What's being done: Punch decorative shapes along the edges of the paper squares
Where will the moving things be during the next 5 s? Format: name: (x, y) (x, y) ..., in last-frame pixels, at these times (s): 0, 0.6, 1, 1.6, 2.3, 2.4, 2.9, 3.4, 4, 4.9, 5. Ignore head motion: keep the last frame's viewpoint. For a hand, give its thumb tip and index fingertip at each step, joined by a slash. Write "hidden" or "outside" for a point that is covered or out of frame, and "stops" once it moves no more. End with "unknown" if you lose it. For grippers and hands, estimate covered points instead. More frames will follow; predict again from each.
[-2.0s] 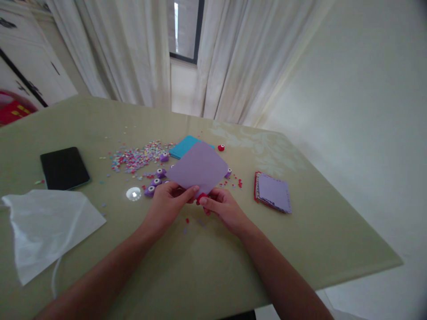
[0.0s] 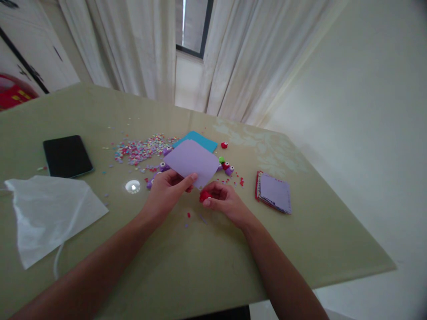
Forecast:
lavender paper squares: (192, 163) (193, 162) (193, 163) (195, 162) (199, 162) (196, 161) (200, 162) (202, 162) (195, 159) stops
red craft punch: (206, 196) (209, 191) (210, 190) (208, 192) (209, 192) (209, 192) (208, 196) (208, 195) (202, 199) (212, 190) (212, 190)
left hand: (199, 175)/(191, 186) (201, 176)/(194, 185) (201, 177)/(194, 184) (202, 178)/(195, 186) (205, 184)/(200, 188) (205, 183)/(200, 188) (205, 186)/(201, 189) (207, 186)/(204, 189) (201, 180)/(195, 189) stops
right hand: (200, 204)/(203, 196) (205, 195)/(207, 192) (206, 193)/(207, 191) (203, 195)/(204, 192) (201, 199)/(202, 192) (200, 201)/(203, 193) (197, 208)/(200, 198) (196, 202)/(198, 195) (193, 212)/(198, 201) (201, 196)/(208, 194) (201, 198)/(207, 194)

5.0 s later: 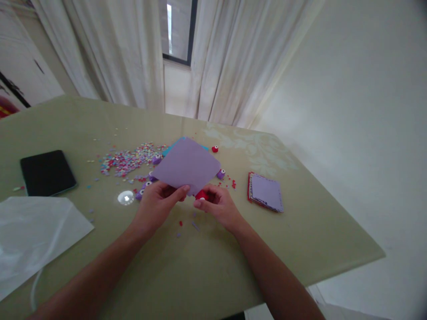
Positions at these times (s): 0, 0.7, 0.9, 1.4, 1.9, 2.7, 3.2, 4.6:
left hand: (191, 187)/(184, 196) (191, 187)/(184, 197) (191, 187)/(185, 197) (195, 192)/(190, 200) (196, 193)/(191, 197) (193, 186)/(187, 193) (191, 184)/(185, 192) (196, 189)/(193, 194)
right hand: (190, 205)/(198, 200) (192, 200)/(200, 197) (193, 199)/(199, 200) (194, 201)/(194, 202) (193, 198)/(191, 204) (196, 196)/(193, 200) (198, 194)/(196, 194) (192, 200)/(195, 198)

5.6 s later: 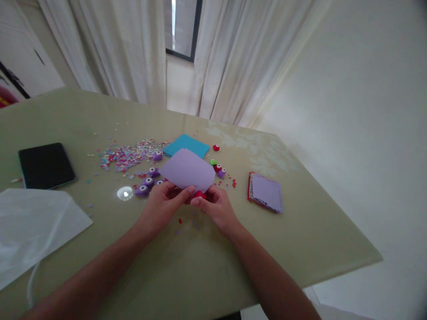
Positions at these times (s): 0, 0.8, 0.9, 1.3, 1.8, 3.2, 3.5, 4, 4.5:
lavender paper squares: (187, 171) (180, 166) (182, 166) (180, 167) (184, 152) (172, 150) (175, 152) (169, 146) (166, 149)
red craft punch: (199, 196) (211, 188) (213, 189) (216, 186) (215, 186) (176, 187) stops
green craft punch: hidden hidden hidden (204, 172) hidden (203, 172) (203, 182) (186, 183) (187, 182)
left hand: (198, 188)/(194, 190) (189, 183)/(183, 190) (190, 185)/(183, 190) (173, 176)/(170, 180) (176, 178)/(171, 184) (169, 169)/(166, 180) (174, 173)/(172, 183) (168, 170)/(167, 182) (169, 172)/(168, 180)
right hand: (187, 202)/(192, 197) (205, 192)/(209, 185) (208, 191)/(212, 187) (212, 188)/(211, 181) (210, 186)/(210, 179) (204, 176)/(201, 168) (199, 184)/(199, 178) (187, 180)/(184, 175) (179, 192)/(188, 175)

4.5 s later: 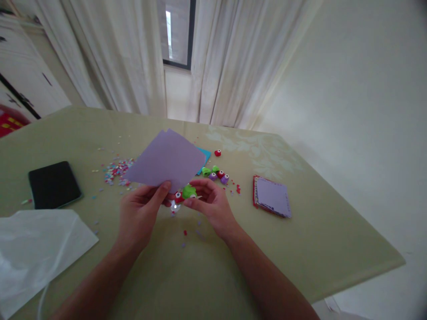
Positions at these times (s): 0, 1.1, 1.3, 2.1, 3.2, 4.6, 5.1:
lavender paper squares: (166, 161) (163, 159) (165, 160) (173, 163) (175, 164) (189, 169) (189, 170)
left hand: (171, 184)/(171, 191) (170, 183)/(170, 192) (172, 185)/(171, 195) (174, 187)/(173, 196) (176, 187)/(175, 196) (183, 190)/(181, 201) (185, 190)/(183, 202)
right hand: (181, 204)/(190, 185) (186, 203)/(189, 189) (183, 208)/(190, 193) (190, 200)/(191, 189) (191, 200)/(194, 188) (183, 201)/(186, 200) (183, 198)/(188, 202)

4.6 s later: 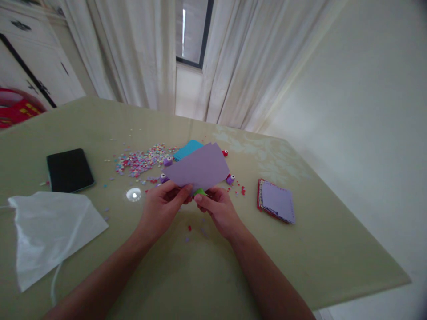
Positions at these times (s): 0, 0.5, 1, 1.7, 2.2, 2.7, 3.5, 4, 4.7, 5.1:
lavender paper squares: (199, 167) (199, 167) (186, 158) (172, 151) (165, 149) (173, 153) (177, 154) (184, 159) stops
green craft punch: (200, 193) (201, 191) (194, 199) (212, 197) (203, 194) (194, 191) stops
purple craft punch: (220, 176) (220, 176) (220, 176) (220, 176) (220, 176) (221, 177) (205, 191) (203, 191) stops
left hand: (192, 187)/(189, 197) (194, 187)/(191, 198) (187, 180)/(184, 189) (175, 173)/(174, 181) (170, 170)/(168, 178) (175, 175)/(172, 185) (186, 179)/(177, 184) (191, 184)/(183, 186) stops
right hand: (192, 197)/(194, 197) (192, 194)/(196, 199) (186, 210)/(191, 196) (206, 200)/(202, 195) (196, 188)/(200, 175) (218, 180)/(219, 171) (194, 201)/(199, 183) (192, 202)/(198, 187) stops

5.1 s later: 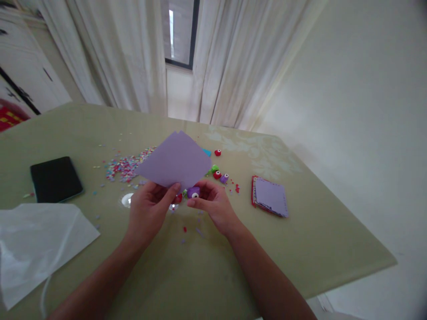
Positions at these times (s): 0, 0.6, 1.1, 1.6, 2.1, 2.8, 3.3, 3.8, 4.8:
lavender paper squares: (175, 160) (181, 164) (188, 167) (189, 168) (188, 165) (177, 158) (182, 163) (179, 161) (177, 159)
purple craft punch: (193, 193) (191, 191) (191, 192) (191, 193) (191, 192) (205, 188) (204, 197) (204, 197) hidden
purple craft punch: (224, 179) (224, 179) (224, 179) (224, 179) (224, 179) (224, 179) (231, 181) (225, 174) (192, 190)
left hand: (182, 185)/(175, 187) (184, 189)/(179, 191) (188, 189)/(182, 198) (188, 189)/(184, 198) (187, 186)/(182, 195) (182, 182)/(179, 189) (184, 184)/(179, 187) (181, 182)/(176, 187) (178, 181)/(174, 187)
right hand: (184, 205)/(192, 188) (191, 193)/(192, 190) (187, 194)/(189, 196) (186, 193)/(190, 196) (190, 191)/(190, 195) (194, 191)/(199, 188) (220, 176)/(218, 174) (218, 177)/(223, 170) (188, 200)/(194, 185)

